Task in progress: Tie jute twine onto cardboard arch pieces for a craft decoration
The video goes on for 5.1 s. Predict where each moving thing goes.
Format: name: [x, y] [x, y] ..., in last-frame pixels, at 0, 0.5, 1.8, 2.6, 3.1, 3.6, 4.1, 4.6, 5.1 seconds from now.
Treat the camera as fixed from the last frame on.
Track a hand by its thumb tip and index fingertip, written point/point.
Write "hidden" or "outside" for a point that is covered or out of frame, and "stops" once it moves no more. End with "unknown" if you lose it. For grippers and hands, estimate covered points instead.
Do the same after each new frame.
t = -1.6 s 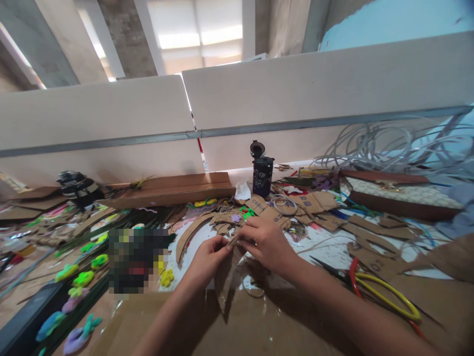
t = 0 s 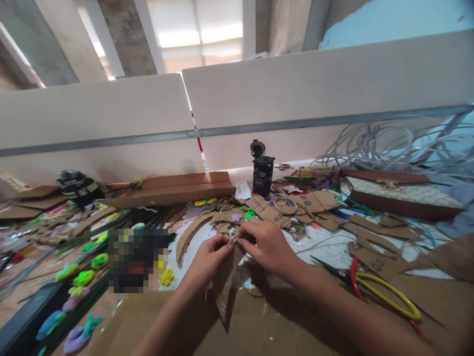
cardboard crescent arch: [227, 268] [226, 268] [230, 241] [230, 263] [231, 265] [230, 268] [231, 268] [229, 270] [229, 272]
jute twine strand: [246, 267] [246, 267] [277, 259] [243, 252] [243, 254] [244, 257] [245, 257] [246, 261] [246, 261]
left hand: [237, 249]/[234, 248] [240, 245]/[234, 248] [227, 242]/[226, 240] [232, 243]/[231, 244] [236, 242]/[236, 248] [236, 244]/[233, 251] stops

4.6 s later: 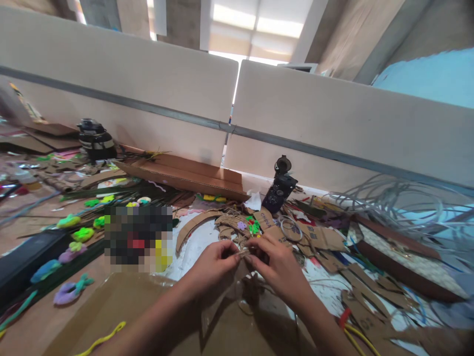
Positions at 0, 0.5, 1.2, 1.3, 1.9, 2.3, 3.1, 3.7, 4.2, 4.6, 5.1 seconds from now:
right hand: [251, 255]/[246, 250] [251, 257]/[248, 258] [250, 258]/[247, 258] [249, 257]/[245, 258] [248, 258]/[247, 262] [258, 254]/[258, 260] [252, 254]/[250, 256] [251, 254]/[248, 259] stops

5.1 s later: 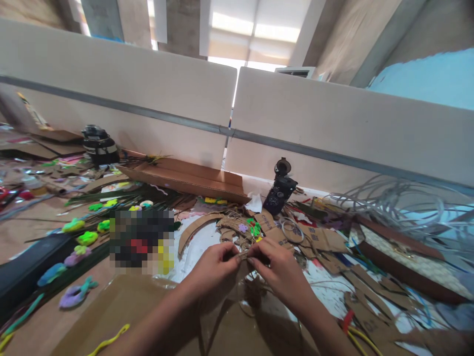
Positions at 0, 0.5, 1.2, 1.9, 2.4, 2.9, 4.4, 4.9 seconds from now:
cardboard crescent arch: [228, 285] [228, 285] [228, 285] [226, 289] [227, 292] [225, 293] [222, 296] [222, 296]
left hand: [243, 260]/[238, 265] [244, 261]/[240, 269] [243, 259]/[240, 267] [245, 262]/[243, 271] [242, 261]/[241, 268] [240, 264]/[241, 269] [245, 262]/[246, 268] [246, 263]/[248, 270]

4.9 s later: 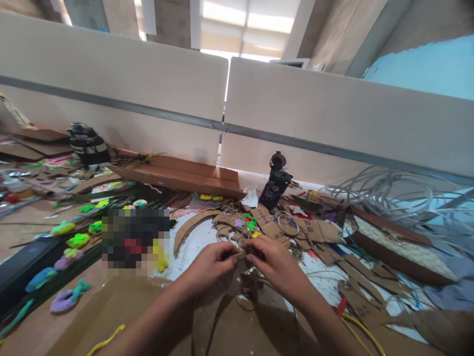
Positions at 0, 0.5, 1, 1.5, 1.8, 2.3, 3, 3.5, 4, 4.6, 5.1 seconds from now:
cardboard crescent arch: [218, 293] [218, 293] [216, 302] [211, 307] [210, 304] [212, 298] [212, 301] [209, 301] [207, 302] [203, 309] [200, 302]
jute twine strand: [247, 273] [246, 273] [246, 277] [243, 277] [245, 276] [246, 275] [246, 276] [246, 273] [245, 273] [245, 277] [239, 267]
left hand: [241, 259]/[243, 265] [240, 258]/[240, 264] [234, 266]/[242, 267] [235, 263]/[242, 265] [237, 261]/[244, 263] [242, 259]/[240, 265] [245, 258]/[243, 263] [242, 251]/[238, 256] [242, 252]/[239, 257] [243, 258]/[243, 266] [234, 245]/[228, 255]

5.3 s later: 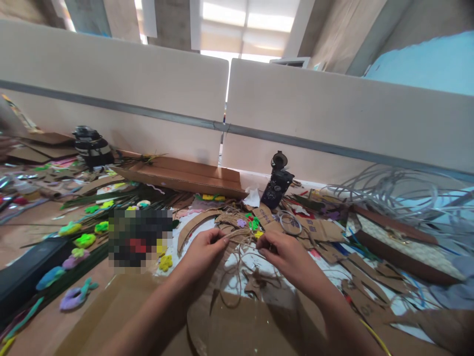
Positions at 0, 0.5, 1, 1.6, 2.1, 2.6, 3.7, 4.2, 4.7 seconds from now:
cardboard crescent arch: [204, 294] [206, 287] [211, 292] [211, 297] [210, 302] [210, 302] [206, 303] [206, 304] [214, 294]
jute twine strand: [240, 262] [241, 254] [242, 264] [241, 267] [241, 269] [243, 269] stops
left hand: [232, 239]/[227, 247] [227, 232]/[224, 237] [235, 244]/[232, 249] [238, 247]/[238, 254] [240, 251]/[241, 256] [244, 252]/[244, 259] [238, 248]/[237, 258] [240, 246]/[239, 260] [239, 244]/[237, 259]
right hand: [264, 249]/[260, 253] [262, 241]/[258, 241] [250, 248]/[250, 253] [247, 251]/[245, 252] [249, 247]/[248, 251] [248, 250]/[249, 250] [248, 249]/[242, 240] [247, 252]/[245, 250] [247, 252]/[243, 250]

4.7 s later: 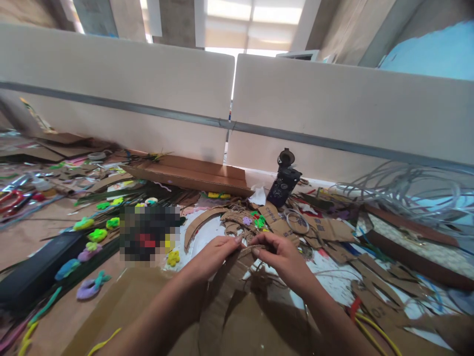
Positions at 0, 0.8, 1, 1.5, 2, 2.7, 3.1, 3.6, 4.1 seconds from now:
cardboard crescent arch: [221, 289] [215, 297] [215, 298] [213, 298] [213, 299] [213, 300] [213, 300] [213, 300] [216, 297]
left hand: [245, 241]/[243, 256] [248, 248]/[247, 255] [245, 250]/[246, 258] [245, 249]/[243, 257] [248, 252]/[243, 261] [249, 250]/[243, 260] [249, 252]/[243, 260] [248, 254]/[243, 261] [252, 247]/[245, 255]
right hand: [254, 249]/[250, 248] [256, 249]/[251, 237] [256, 246]/[251, 239] [253, 246]/[251, 245] [252, 249]/[255, 256] [251, 248]/[256, 257] [250, 249]/[257, 258] [251, 249]/[257, 259] [252, 247]/[248, 247]

